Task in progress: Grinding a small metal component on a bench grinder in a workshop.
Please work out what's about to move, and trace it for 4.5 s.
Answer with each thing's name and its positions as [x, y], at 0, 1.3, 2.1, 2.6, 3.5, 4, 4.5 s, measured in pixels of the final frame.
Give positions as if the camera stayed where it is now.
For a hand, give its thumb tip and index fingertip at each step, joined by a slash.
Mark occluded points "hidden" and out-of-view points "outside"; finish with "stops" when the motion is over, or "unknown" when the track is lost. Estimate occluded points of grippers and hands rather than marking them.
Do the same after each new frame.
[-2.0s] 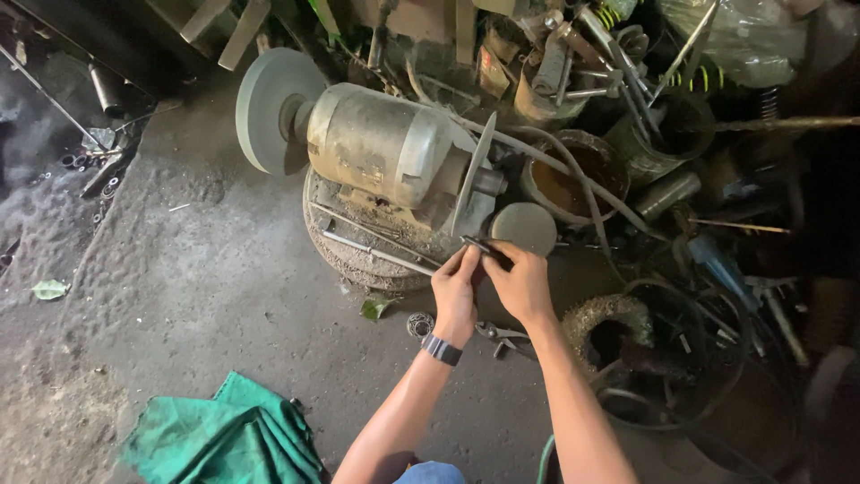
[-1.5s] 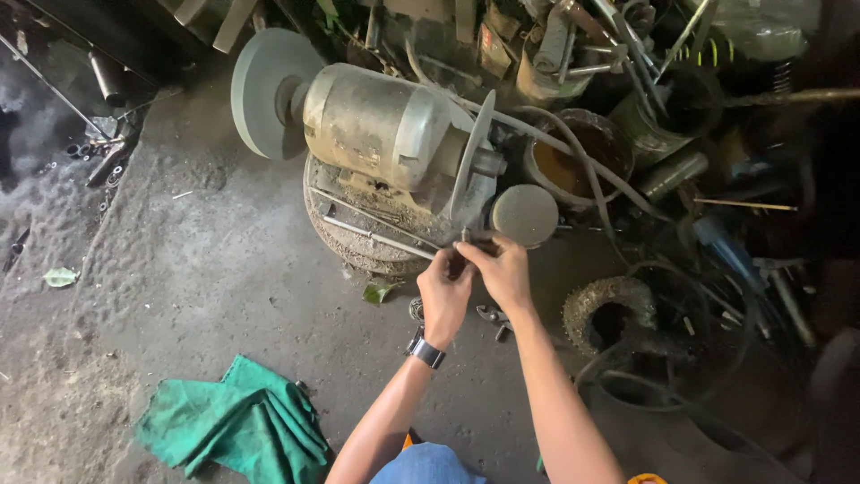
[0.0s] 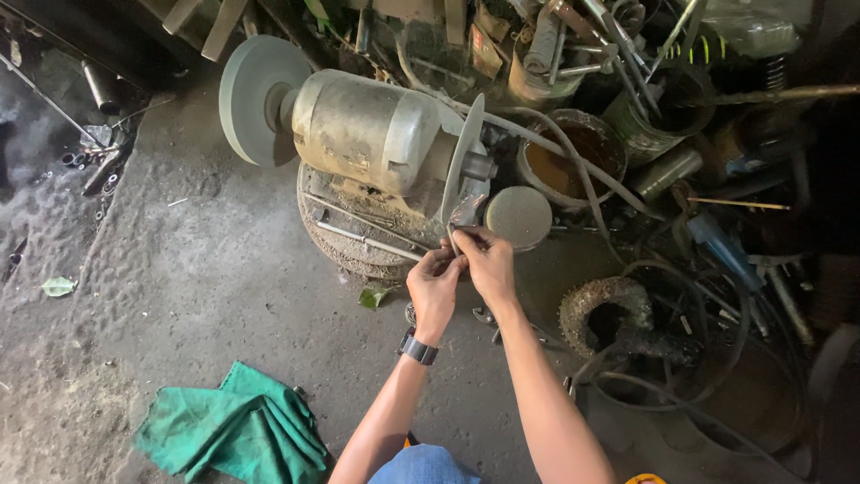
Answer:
short metal rod: [453, 243] [453, 243] [453, 244] [455, 243] [462, 257] [459, 314] [448, 332]
small metal ring component: [451, 230] [451, 229] [451, 229] [452, 229] [464, 238] [468, 291] [460, 295]
left hand: [461, 257]/[457, 252] [460, 259]/[460, 247] [459, 260]/[459, 251] [461, 259]/[457, 252] [463, 276]/[459, 265] [459, 329]/[453, 322] [428, 338]/[421, 327]
right hand: [459, 234]/[451, 232] [456, 236]/[452, 230] [459, 233]/[453, 233] [463, 234]/[453, 235] [467, 245]/[464, 239] [471, 276]/[467, 276] [473, 292]/[468, 288]

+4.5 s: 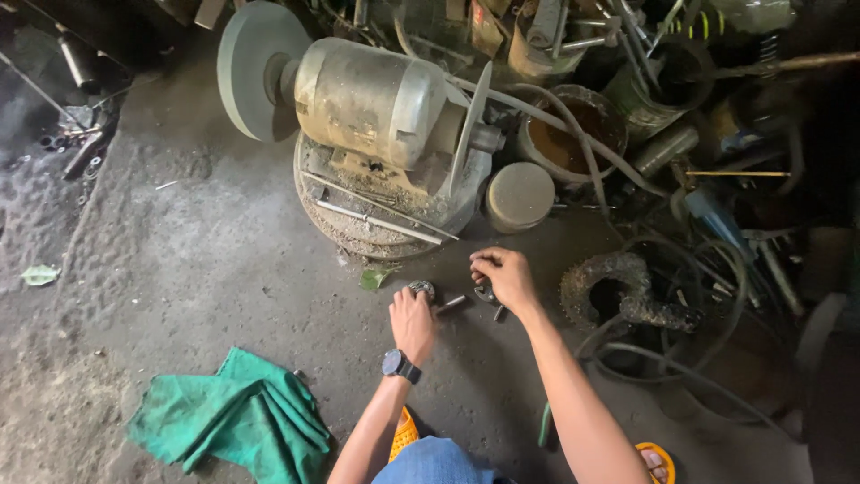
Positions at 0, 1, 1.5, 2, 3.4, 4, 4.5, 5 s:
small metal ring component: [464, 264] [448, 273] [444, 272] [449, 268] [453, 267] [409, 290] stops
metal slip-joint pliers: [486, 294] [486, 294] [491, 291] [496, 281] [508, 288] stops
left hand: [431, 309]/[424, 299] [446, 283]/[448, 275] [442, 279]/[444, 273] [443, 272]/[450, 271] [453, 279]/[453, 269] [412, 298]/[409, 295] [409, 306]/[408, 299] [411, 308]/[411, 302]
right hand: [476, 262]/[471, 259] [455, 273]/[457, 277] [496, 309]/[501, 263] [499, 295]/[509, 291] [529, 293]/[519, 279] [438, 289]/[439, 290] [429, 290]/[428, 289] [436, 300]/[429, 287]

